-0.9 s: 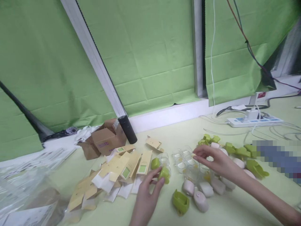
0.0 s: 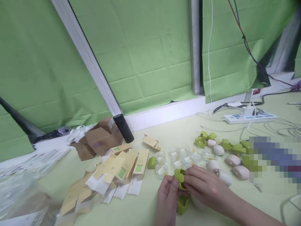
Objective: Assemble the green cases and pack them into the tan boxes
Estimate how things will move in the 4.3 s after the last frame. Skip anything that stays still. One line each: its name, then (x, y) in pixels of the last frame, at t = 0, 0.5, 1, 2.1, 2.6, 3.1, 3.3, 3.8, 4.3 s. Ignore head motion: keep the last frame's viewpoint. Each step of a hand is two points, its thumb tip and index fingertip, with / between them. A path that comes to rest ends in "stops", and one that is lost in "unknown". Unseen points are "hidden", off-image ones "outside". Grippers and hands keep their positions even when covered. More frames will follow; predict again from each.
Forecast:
green case cap: (180, 178) (180, 180) (179, 179) (159, 189) (159, 204) stops
green case cap: (152, 163) (152, 163) (152, 163) (152, 163) (152, 162) (150, 155) (166, 165) (178, 177) (180, 181)
small yellow loop: hidden hidden hidden (151, 184) (158, 202) stops
small yellow loop: hidden hidden hidden hidden hidden hidden (197, 154) (179, 173) hidden
left hand: (175, 179)/(179, 186) (174, 176)/(180, 186) (177, 181)/(181, 181) (153, 190)/(152, 189) (150, 174)/(152, 159) (150, 158)/(149, 150) (159, 164)/(166, 162) (171, 173)/(181, 176) (179, 177)/(184, 184)
right hand: (186, 181)/(182, 184) (186, 181)/(182, 186) (186, 183)/(182, 187) (196, 165)/(193, 166) (199, 166)/(204, 171) unknown

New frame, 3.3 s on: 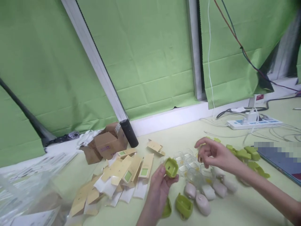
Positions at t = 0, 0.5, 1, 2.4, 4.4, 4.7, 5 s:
green case cap: (167, 208) (167, 208) (167, 208) (167, 208) (167, 208) (167, 208) (166, 200)
green case cap: (171, 168) (182, 179) (184, 184) (146, 208) (152, 209) stops
small yellow loop: (164, 204) (164, 204) (164, 204) (164, 204) (164, 204) (164, 204) (166, 195)
small yellow loop: (201, 159) (183, 177) hidden hidden (148, 206) stops
left hand: (164, 166)/(171, 165) (176, 175)/(186, 179) (183, 180)/(189, 187) (145, 192)/(144, 202) (146, 212)/(143, 200) (162, 220)/(164, 194) (171, 205)/(169, 182)
right hand: (199, 158)/(194, 156) (189, 179)/(185, 179) (190, 180)/(188, 189) (221, 190)/(211, 182) unknown

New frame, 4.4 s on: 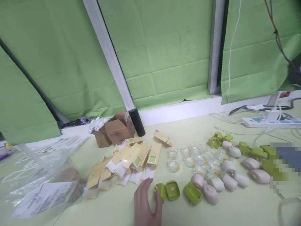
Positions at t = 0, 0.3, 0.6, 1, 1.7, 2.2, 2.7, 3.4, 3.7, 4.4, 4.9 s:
green case cap: (173, 190) (173, 190) (175, 185) (184, 162) (186, 170) (184, 179) (184, 178) (185, 186) (184, 184) (186, 183) (187, 189)
pink case body: (211, 194) (211, 194) (210, 192) (204, 149) (194, 169) (191, 179) (187, 185) (188, 189) (188, 189) (186, 187) (189, 190)
small yellow loop: (173, 188) (173, 188) (175, 180) (188, 172) hidden hidden hidden hidden hidden hidden hidden
left hand: (155, 193)/(151, 182) (169, 201)/(171, 179) (180, 190)/(178, 169) (181, 163)/(184, 156) (183, 168)/(189, 164) (181, 165)/(196, 169) (185, 178)/(191, 176) (198, 193)/(193, 191) (191, 182)/(190, 184) (199, 196)/(194, 185) (187, 176)/(193, 184)

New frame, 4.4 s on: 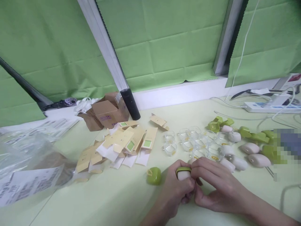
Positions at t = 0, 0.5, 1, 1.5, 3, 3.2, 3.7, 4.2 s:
green case cap: (183, 170) (184, 177) (193, 181) hidden (185, 169) (185, 170) (183, 168) (190, 183)
pink case body: (184, 176) (188, 178) (193, 180) (198, 186) (193, 179) (193, 181) (190, 180) (192, 177)
left hand: (197, 184)/(191, 171) (185, 163)/(189, 170) (185, 167)/(187, 171) (195, 184)/(189, 173) (187, 172)/(185, 167) (188, 172)/(186, 169) (190, 173)/(186, 167) (184, 170)/(186, 174)
right hand: (199, 182)/(194, 184) (199, 179)/(195, 181) (191, 185)/(186, 176) (199, 189)/(187, 185) (204, 176)/(196, 174) (205, 178)/(195, 177) (205, 180)/(193, 175) (192, 184)/(183, 169)

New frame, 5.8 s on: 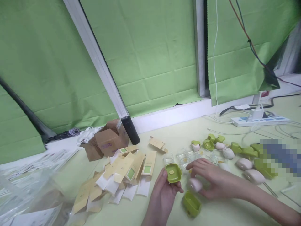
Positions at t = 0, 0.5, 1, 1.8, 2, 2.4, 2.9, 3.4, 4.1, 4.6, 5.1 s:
green case cap: (191, 203) hidden hidden hidden hidden hidden (191, 203) (182, 194) (181, 191) (188, 204) (186, 205)
green case cap: (173, 173) (182, 192) (184, 202) (183, 195) (184, 194) (183, 198) (174, 167) (170, 151) stops
pink case body: (195, 185) (189, 190) (189, 196) (186, 203) (188, 202) (190, 195) (182, 140) (169, 156) stops
white case body: (212, 191) (212, 191) (212, 191) (212, 191) (212, 191) (212, 191) (212, 191) (213, 188) (191, 187) (192, 199) (196, 210)
left hand: (167, 170)/(175, 168) (179, 182)/(186, 179) (179, 182)/(194, 188) (197, 201)/(192, 199) (199, 201)/(194, 198) (175, 191)/(183, 185) (199, 218)/(191, 192) (181, 193)/(176, 187) (183, 188)/(182, 184) (182, 187)/(195, 191) (198, 216)/(203, 197)
right hand: (205, 189)/(192, 182) (193, 197)/(177, 182) (193, 204)/(181, 186) (204, 212)/(199, 212) (204, 210)/(199, 210) (195, 206)/(185, 187) (180, 139)/(180, 135) (217, 194)/(213, 186) (196, 198)/(187, 180) (200, 209)/(183, 192) (199, 220)/(188, 204)

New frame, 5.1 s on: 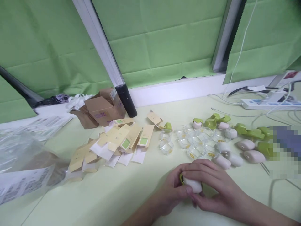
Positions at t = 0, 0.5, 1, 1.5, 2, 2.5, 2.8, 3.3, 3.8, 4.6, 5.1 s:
green case cap: (182, 178) (187, 180) (185, 182) (186, 185) (183, 180) (184, 181) (184, 182) (185, 183) (184, 179) (187, 179) (191, 188)
white case body: (193, 184) (195, 174) (194, 180) (197, 190) (196, 191) (196, 190) (199, 194) (192, 181) (189, 187) (188, 186) (190, 181)
left hand: (195, 191)/(199, 171) (183, 171)/(199, 173) (188, 187)/(194, 171) (189, 184)/(196, 178) (194, 193)/(193, 178) (191, 196)/(195, 181) (194, 194)/(205, 183) (191, 185)/(197, 172) (209, 207)/(190, 179) (202, 189)/(192, 179) (177, 169)/(183, 167)
right hand: (192, 191)/(184, 178) (197, 182)/(192, 164) (194, 189)/(187, 173) (194, 192)/(187, 185) (194, 194)/(186, 187) (193, 195)/(185, 187) (195, 194)/(188, 192) (197, 196)/(186, 172) (203, 191)/(198, 189) (204, 193)/(199, 194) (198, 191)/(190, 174)

